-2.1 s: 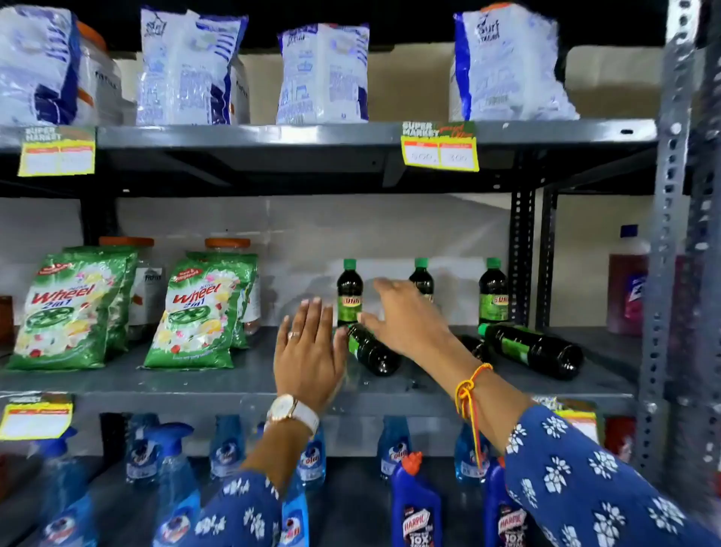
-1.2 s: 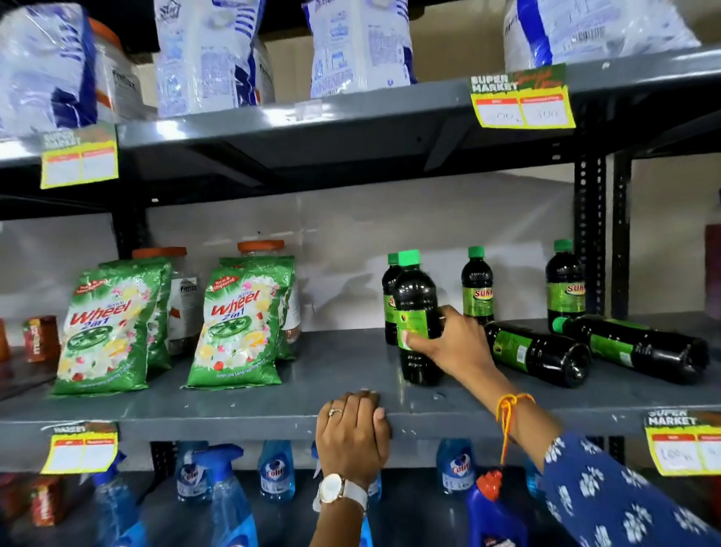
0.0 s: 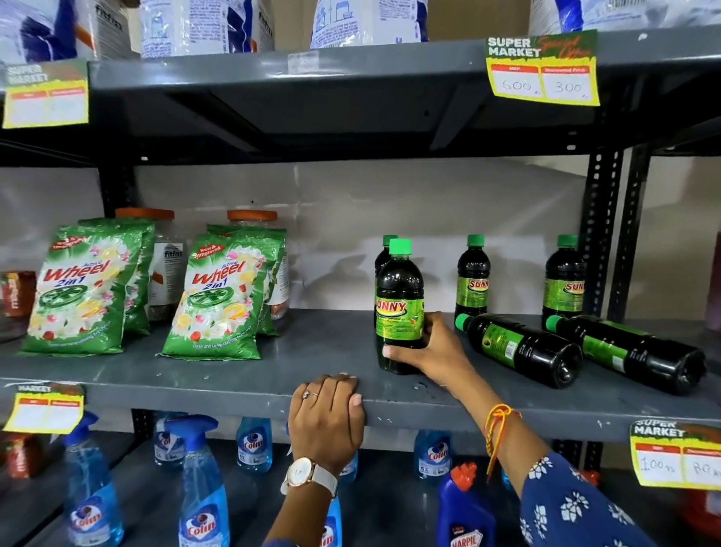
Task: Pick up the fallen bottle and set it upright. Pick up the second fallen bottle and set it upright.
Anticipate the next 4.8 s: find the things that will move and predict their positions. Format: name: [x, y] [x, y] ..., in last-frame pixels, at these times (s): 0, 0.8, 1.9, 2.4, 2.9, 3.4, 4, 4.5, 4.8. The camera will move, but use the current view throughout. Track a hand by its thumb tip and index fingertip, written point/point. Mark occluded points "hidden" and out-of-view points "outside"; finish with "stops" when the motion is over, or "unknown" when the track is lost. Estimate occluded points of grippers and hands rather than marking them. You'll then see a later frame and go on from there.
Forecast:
dark Sunny bottle with green cap: [518, 347] [518, 347] [495, 341] [510, 307] [506, 309] [502, 308] [505, 308] [522, 319] [526, 321]
left hand: [353, 384]/[350, 385] [352, 384]/[348, 385] [500, 382]/[487, 402] [495, 381]/[484, 398] [495, 383]/[486, 398] [495, 383]/[486, 396] [493, 384]/[482, 397] [494, 384]/[485, 402] [497, 383]/[484, 396]
right hand: [382, 352]/[407, 320] [387, 364]/[401, 337] [499, 354]/[516, 317] [506, 324]/[524, 314] [486, 348]/[527, 318] [500, 359]/[509, 330] [494, 358]/[516, 329] [510, 380]/[532, 344] [514, 382]/[531, 350]

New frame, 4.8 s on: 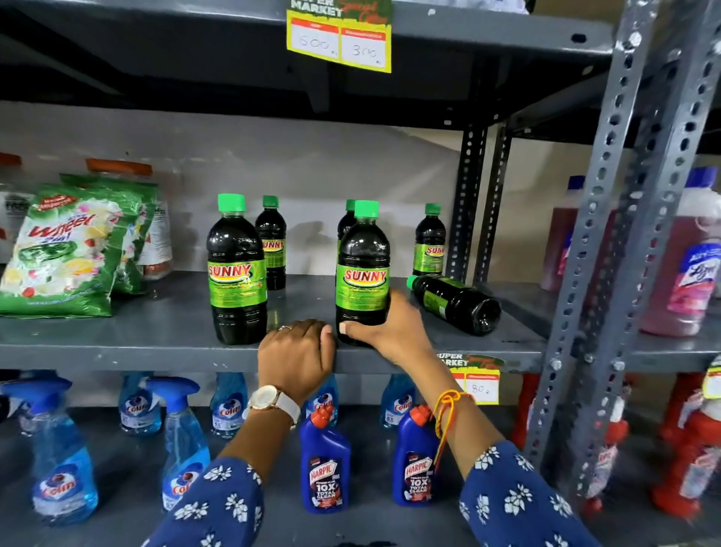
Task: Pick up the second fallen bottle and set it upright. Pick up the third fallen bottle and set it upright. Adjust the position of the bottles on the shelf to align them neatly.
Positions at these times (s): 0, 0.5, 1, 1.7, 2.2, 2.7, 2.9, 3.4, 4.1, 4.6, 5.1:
dark Sunny bottle with green cap: [454, 302] [459, 300] [467, 268] [463, 268] [462, 270] [462, 271] [469, 274] [476, 279] stops
left hand: [324, 328]/[321, 342] [450, 340]/[433, 341] [440, 338]/[431, 345] [434, 335]/[430, 347] [438, 337]/[430, 348] [439, 337]/[430, 346] [438, 337]/[429, 346] [443, 339]/[430, 346] [241, 293]/[189, 269] [266, 301]/[218, 302] [266, 304]/[217, 306]
right hand: [338, 326]/[366, 301] [443, 290]/[451, 278] [450, 287]/[459, 280] [435, 310]/[460, 285] [443, 313]/[446, 292] [440, 315]/[450, 294] [449, 321]/[451, 293] [457, 329]/[470, 310] [422, 286]/[462, 242] [330, 332]/[376, 293] [329, 336]/[376, 297]

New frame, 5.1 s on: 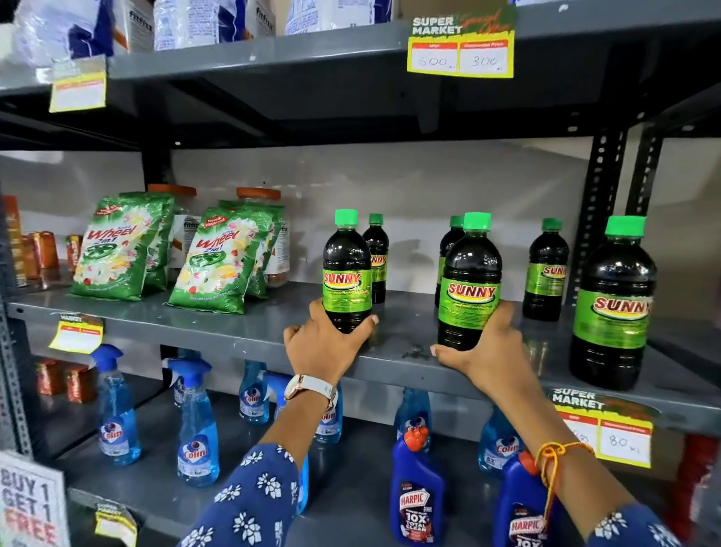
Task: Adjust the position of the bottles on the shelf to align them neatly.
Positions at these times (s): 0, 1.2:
left hand: [370, 313]/[327, 312] [497, 329]/[439, 322]
right hand: [431, 352]/[485, 316] [572, 361]/[601, 335]

